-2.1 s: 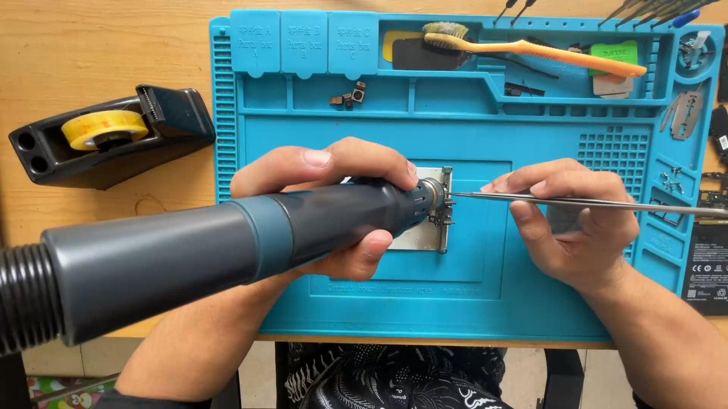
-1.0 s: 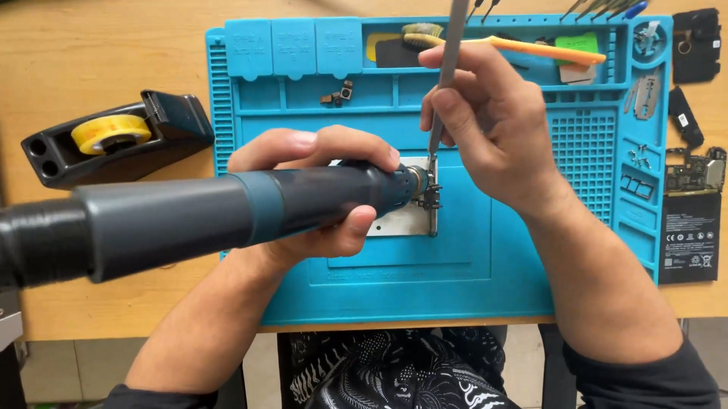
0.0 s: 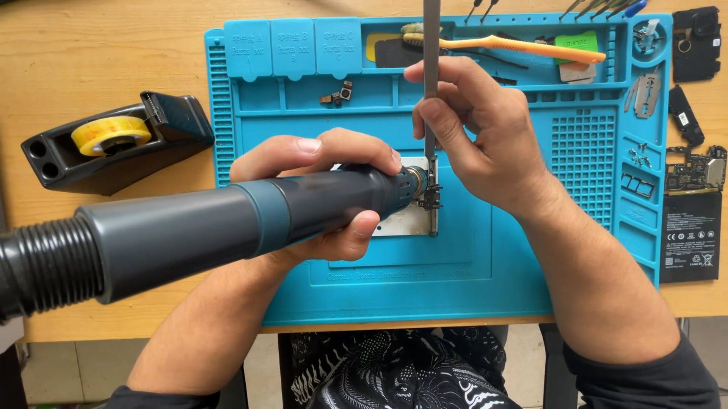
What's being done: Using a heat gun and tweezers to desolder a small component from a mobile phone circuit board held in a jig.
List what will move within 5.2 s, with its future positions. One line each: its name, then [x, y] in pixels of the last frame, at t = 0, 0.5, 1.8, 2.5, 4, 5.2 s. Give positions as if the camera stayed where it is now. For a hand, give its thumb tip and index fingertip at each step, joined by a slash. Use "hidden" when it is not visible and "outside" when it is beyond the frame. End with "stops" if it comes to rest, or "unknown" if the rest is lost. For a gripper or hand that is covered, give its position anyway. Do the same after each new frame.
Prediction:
long metal tweezers: [431, 75] [431, 74] [430, 74] [430, 74] [436, 75] [533, 65]
right hand: [423, 104]/[414, 77] [424, 102]/[414, 78] [423, 105]/[414, 79] [424, 105]/[415, 79] [428, 104]/[418, 78] [550, 41]/[547, 21]

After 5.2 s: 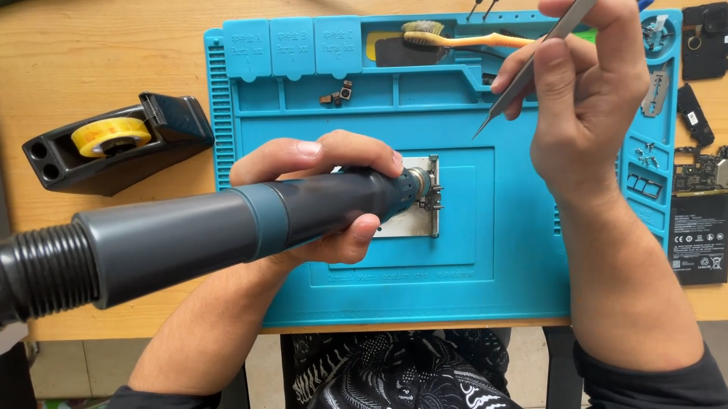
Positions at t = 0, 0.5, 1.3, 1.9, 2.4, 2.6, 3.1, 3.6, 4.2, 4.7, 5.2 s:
dark grey heat gun with teal band: [264, 220] [253, 203] [255, 202] [256, 199] stops
long metal tweezers: [535, 65] [515, 75] [499, 82] [496, 81] [495, 80] [495, 80] [497, 79] [500, 79] [501, 78] [500, 78] [509, 76]
left hand: [367, 227]/[315, 158] [368, 211]/[308, 150] [369, 216]/[308, 154] [371, 208]/[307, 145] [371, 208]/[307, 145] [371, 208]/[307, 145] [370, 210]/[305, 146] [370, 210]/[305, 147] [370, 210]/[305, 146] [370, 210]/[305, 146] [372, 204]/[305, 141]
right hand: [552, 39]/[550, 19] [519, 66]/[519, 48] [487, 86]/[494, 66] [482, 91]/[487, 70] [479, 92]/[487, 72] [478, 94]/[487, 71] [481, 93]/[486, 72] [481, 94]/[490, 73] [479, 95]/[487, 75] [478, 97]/[488, 76] [490, 90]/[499, 69]

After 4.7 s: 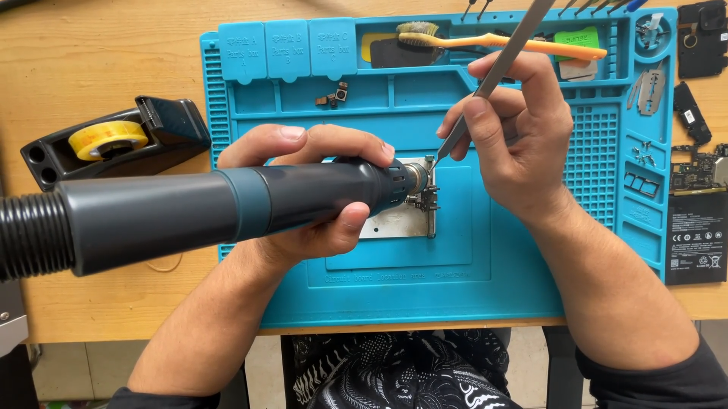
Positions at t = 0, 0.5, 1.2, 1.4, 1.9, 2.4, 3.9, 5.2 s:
dark grey heat gun with teal band: [248, 203] [249, 199] [271, 213] [264, 219] [244, 199] [238, 202] stops
long metal tweezers: [493, 78] [502, 76] [542, 70] [549, 110] [551, 113] [550, 118] [556, 125] [541, 114]
left hand: [362, 211]/[295, 148] [364, 205]/[296, 143] [366, 228]/[313, 164] [362, 225]/[304, 162] [354, 212]/[296, 149] [351, 212]/[292, 145] [353, 212]/[294, 146] [357, 210]/[294, 146]
right hand: [471, 97]/[481, 76] [483, 90]/[492, 69] [502, 99]/[513, 71] [515, 128]/[522, 111] [511, 129]/[530, 114] [503, 137]/[526, 122] [505, 143]/[528, 131] [508, 134]/[524, 115]

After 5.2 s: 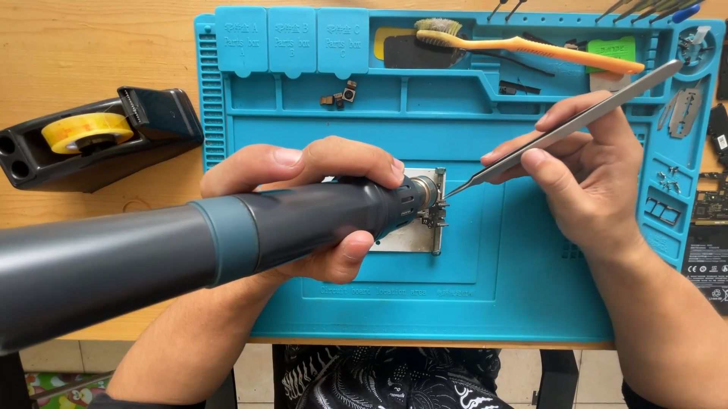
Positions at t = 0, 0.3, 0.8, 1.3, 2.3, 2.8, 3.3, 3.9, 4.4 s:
dark grey heat gun with teal band: [227, 239] [229, 237] [231, 238] [229, 240] [259, 269] [255, 267] [243, 250] [236, 250] [235, 250]
long metal tweezers: [565, 130] [559, 127] [558, 127] [582, 125] [617, 139] [611, 150] [606, 152] [588, 168] [582, 170]
left hand: [362, 240]/[294, 171] [357, 240]/[293, 174] [359, 243]/[296, 172] [357, 243]/[294, 171] [379, 273]/[332, 206] [374, 272]/[325, 204] [366, 251]/[311, 180] [361, 255]/[305, 184] [360, 253]/[307, 182]
right hand: [528, 149]/[547, 129] [525, 146]/[545, 124] [523, 145]/[543, 123] [543, 139]/[567, 122] [659, 150]/[623, 120] [597, 155]/[596, 130] [574, 150]/[577, 136] [542, 172]/[534, 164] [533, 175]/[529, 167]

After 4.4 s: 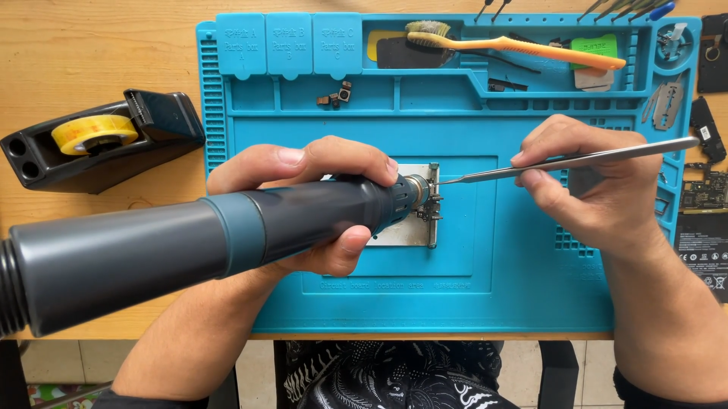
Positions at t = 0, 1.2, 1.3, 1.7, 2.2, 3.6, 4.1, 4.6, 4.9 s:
long metal tweezers: [569, 162] [567, 163] [573, 161] [569, 162] [571, 162] [565, 163] [589, 150] [604, 109] [620, 113]
right hand: [523, 169]/[519, 161] [520, 171]/[515, 163] [525, 168]/[520, 161] [522, 170]/[517, 160] [524, 169]/[518, 160] [517, 172]/[515, 160] [544, 157]/[539, 149] [570, 103]/[559, 116] [599, 95]/[586, 109]

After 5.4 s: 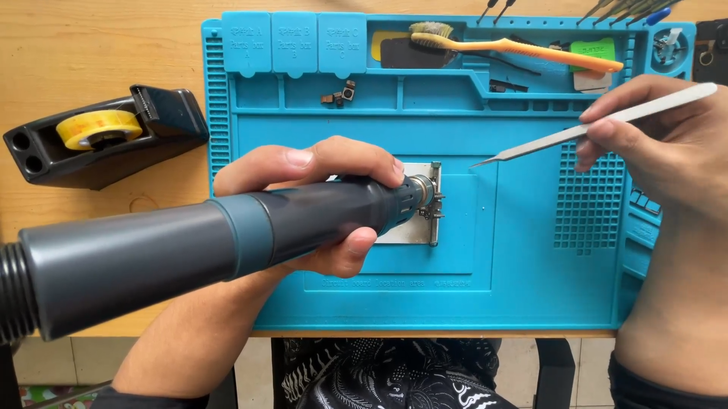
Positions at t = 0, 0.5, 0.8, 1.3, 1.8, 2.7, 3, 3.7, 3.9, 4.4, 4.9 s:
dark grey heat gun with teal band: [243, 235] [245, 230] [249, 230] [243, 219] [240, 220] [241, 219] [243, 219] [246, 219] [254, 219] [248, 215] [244, 216]
long metal tweezers: [596, 126] [601, 119] [591, 127] [589, 137] [566, 147] [566, 150] [565, 151] [564, 154] [562, 158] [577, 148] [565, 149]
left hand: [362, 241]/[310, 168] [362, 236]/[308, 165] [364, 237]/[312, 165] [359, 228]/[301, 161] [359, 227]/[300, 159] [359, 229]/[301, 157] [356, 230]/[304, 155] [362, 230]/[306, 156] [366, 234]/[313, 158] [362, 225]/[305, 153] [362, 225]/[304, 153]
right hand: [589, 122]/[582, 113] [594, 100]/[592, 106] [558, 141]/[547, 141] [539, 152]/[535, 148] [517, 164]/[517, 155] [517, 166]/[519, 157] [517, 165]/[518, 159] [516, 170]/[515, 163] [514, 171]/[515, 165] [523, 160]/[528, 154] [517, 163]/[519, 156]

